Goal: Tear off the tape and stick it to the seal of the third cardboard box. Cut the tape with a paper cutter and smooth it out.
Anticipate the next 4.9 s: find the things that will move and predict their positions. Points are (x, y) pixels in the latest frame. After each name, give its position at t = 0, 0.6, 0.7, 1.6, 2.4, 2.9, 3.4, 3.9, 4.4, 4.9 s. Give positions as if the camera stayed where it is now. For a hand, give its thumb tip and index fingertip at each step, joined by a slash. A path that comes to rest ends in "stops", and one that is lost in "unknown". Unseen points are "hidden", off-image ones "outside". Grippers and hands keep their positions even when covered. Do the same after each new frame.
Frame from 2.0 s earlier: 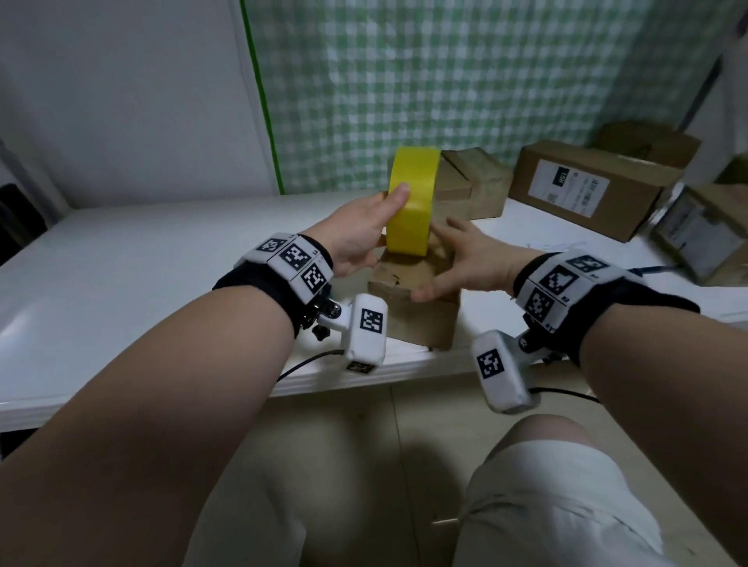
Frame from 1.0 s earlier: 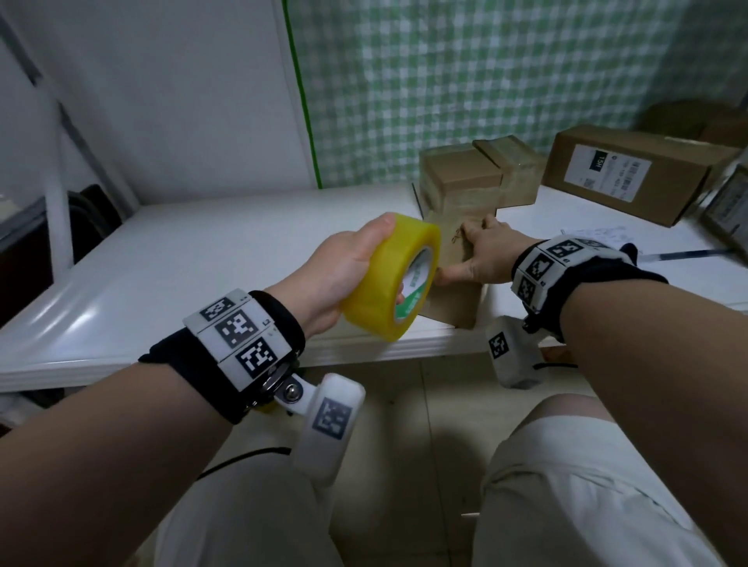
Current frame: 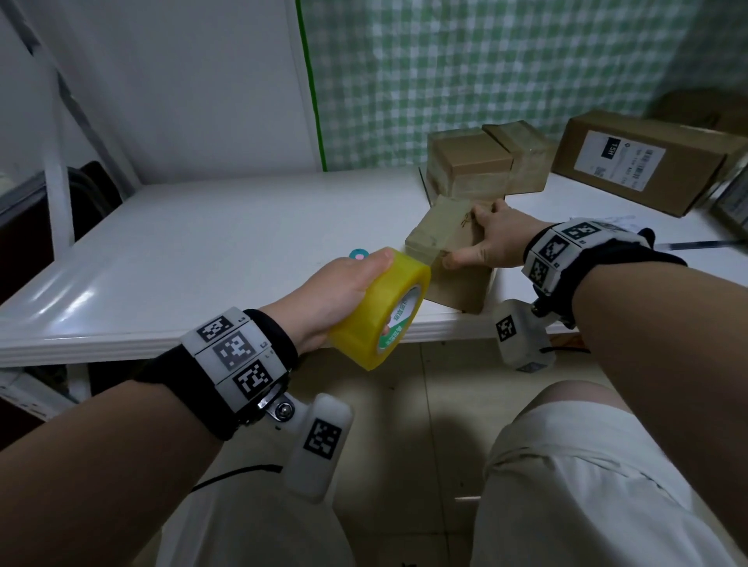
yellow tape roll: (382, 309) (379, 322) (380, 323) (387, 339) (342, 272) (324, 240) (306, 241) (316, 271) (328, 294) (359, 316)
small brown cardboard box: (453, 254) (449, 255) (448, 255) (444, 258) (420, 240) (392, 199) (346, 202) (346, 202) (346, 202) (428, 268)
small teal paper cutter: (359, 254) (359, 254) (359, 254) (359, 254) (359, 254) (359, 254) (353, 262) (376, 299) (383, 233) (393, 235)
left hand: (392, 244)/(399, 272) (401, 257)/(396, 286) (402, 258)/(395, 286) (411, 277)/(409, 302) (363, 216)/(349, 238) (347, 214)/(332, 206) (325, 204)/(306, 213) (341, 228)/(337, 241) (359, 246)/(358, 256) (392, 272)/(391, 290)
right hand: (439, 263)/(475, 212) (439, 266)/(455, 204) (437, 260)/(453, 217) (403, 252)/(407, 229) (395, 210)/(405, 207) (385, 232)/(384, 239) (356, 271)/(352, 263) (362, 293)/(371, 279) (384, 224)/(374, 218) (403, 239)/(391, 248)

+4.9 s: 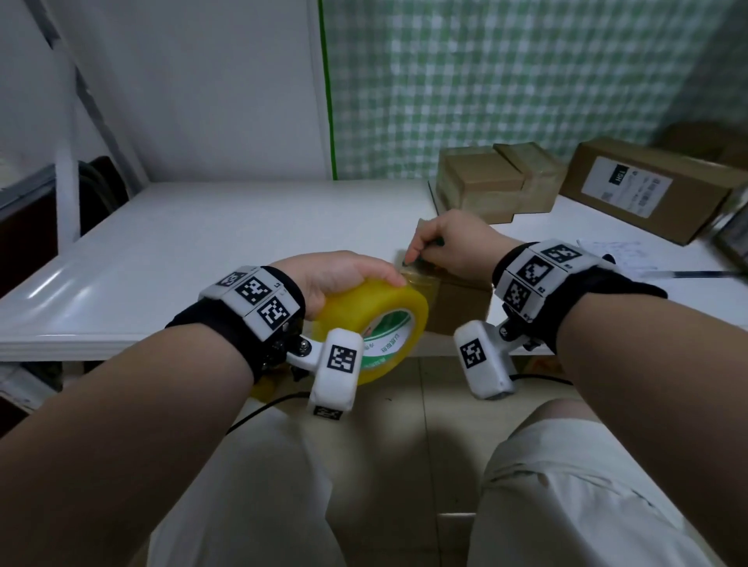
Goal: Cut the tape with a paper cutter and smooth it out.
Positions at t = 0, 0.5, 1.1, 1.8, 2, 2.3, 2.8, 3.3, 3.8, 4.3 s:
yellow tape roll: (374, 329) (389, 368) (390, 383) (388, 383) (386, 381) (382, 384) (382, 382) (382, 383) (377, 380) (362, 376)
small brown cardboard box: (450, 286) (440, 288) (441, 285) (439, 281) (438, 281) (436, 278) (430, 273) (429, 274) stops
small teal paper cutter: (411, 250) (421, 253) (425, 244) (418, 276) (415, 279) (421, 277) (436, 276) (425, 281) (421, 287) (426, 291)
left hand: (411, 288)/(406, 304) (410, 310)/(413, 328) (406, 322)/(411, 323) (406, 314)/(411, 313) (403, 312)/(409, 310) (404, 313)/(409, 313) (406, 314)/(410, 313) (402, 316)/(407, 315) (399, 312)/(403, 310) (392, 314)/(392, 316)
right hand: (419, 254)/(406, 262) (399, 276)/(401, 247) (427, 243)/(402, 226) (413, 280)/(403, 267) (410, 279)/(398, 269) (415, 282)/(404, 271) (431, 285)/(417, 278) (418, 288)/(408, 277) (422, 289)/(407, 288) (433, 291)/(404, 283)

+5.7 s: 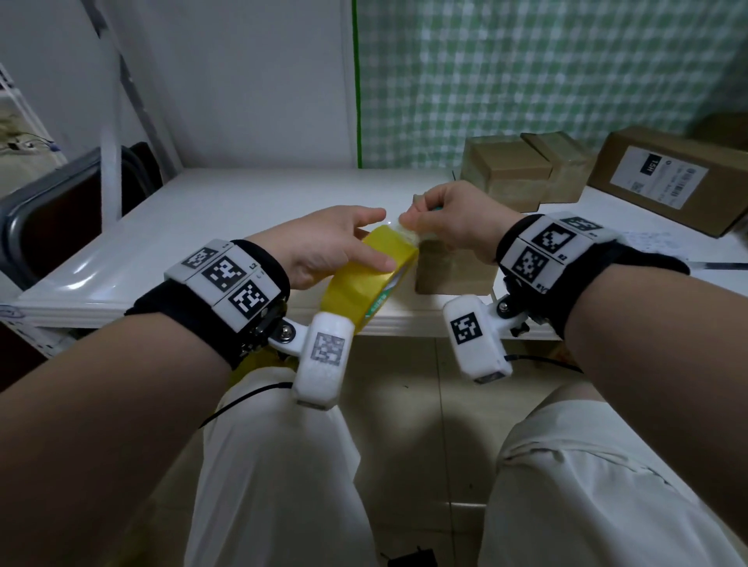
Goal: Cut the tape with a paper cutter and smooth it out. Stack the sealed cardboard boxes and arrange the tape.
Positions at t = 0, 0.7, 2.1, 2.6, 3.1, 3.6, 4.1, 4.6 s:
yellow tape roll: (372, 276) (334, 269) (339, 259) stops
small brown cardboard box: (453, 256) (452, 244) (458, 248) (455, 250) (468, 236) (515, 123) (535, 121) (530, 125)
small teal paper cutter: hidden hidden hidden hidden hidden hidden (523, 221) (485, 245)
left hand: (393, 268)/(387, 219) (375, 285)/(366, 236) (466, 249)/(469, 230) (453, 224)/(439, 201) (470, 214)/(443, 218) (495, 120)/(496, 131) (508, 101)/(492, 134) (357, 231)/(355, 223)
right hand: (397, 219)/(417, 227) (454, 225)/(458, 218) (482, 224)/(467, 216) (479, 223)/(466, 215) (503, 214)/(494, 252) (529, 219)/(518, 209) (504, 231)/(509, 223) (482, 233)/(462, 226)

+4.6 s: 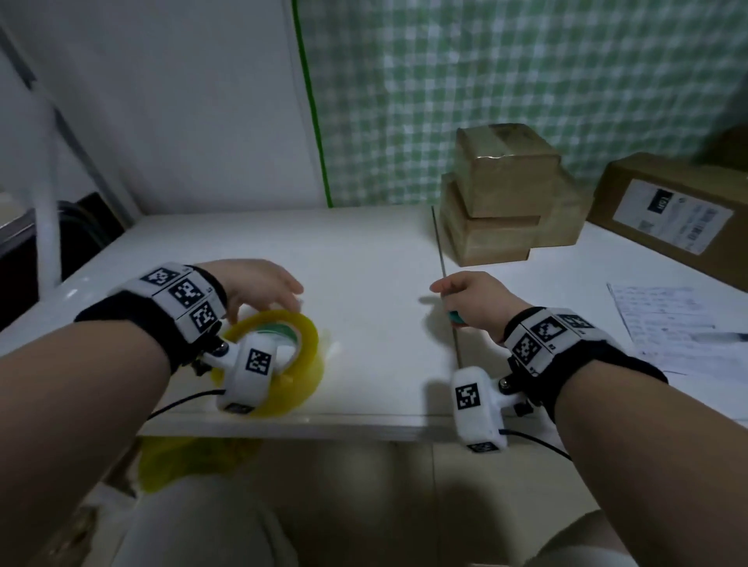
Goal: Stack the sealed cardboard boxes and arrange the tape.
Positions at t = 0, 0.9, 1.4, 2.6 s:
yellow tape roll: (269, 361) (359, 330) (341, 335) (337, 318)
small teal paper cutter: (457, 318) (409, 350) (409, 350) (413, 337)
left hand: (298, 311)/(302, 293) (337, 295)/(345, 273) (351, 285)/(348, 275) (375, 310)/(398, 299)
right hand: (454, 301)/(431, 291) (371, 298)/(376, 269) (354, 286)/(355, 281) (423, 332)/(408, 324)

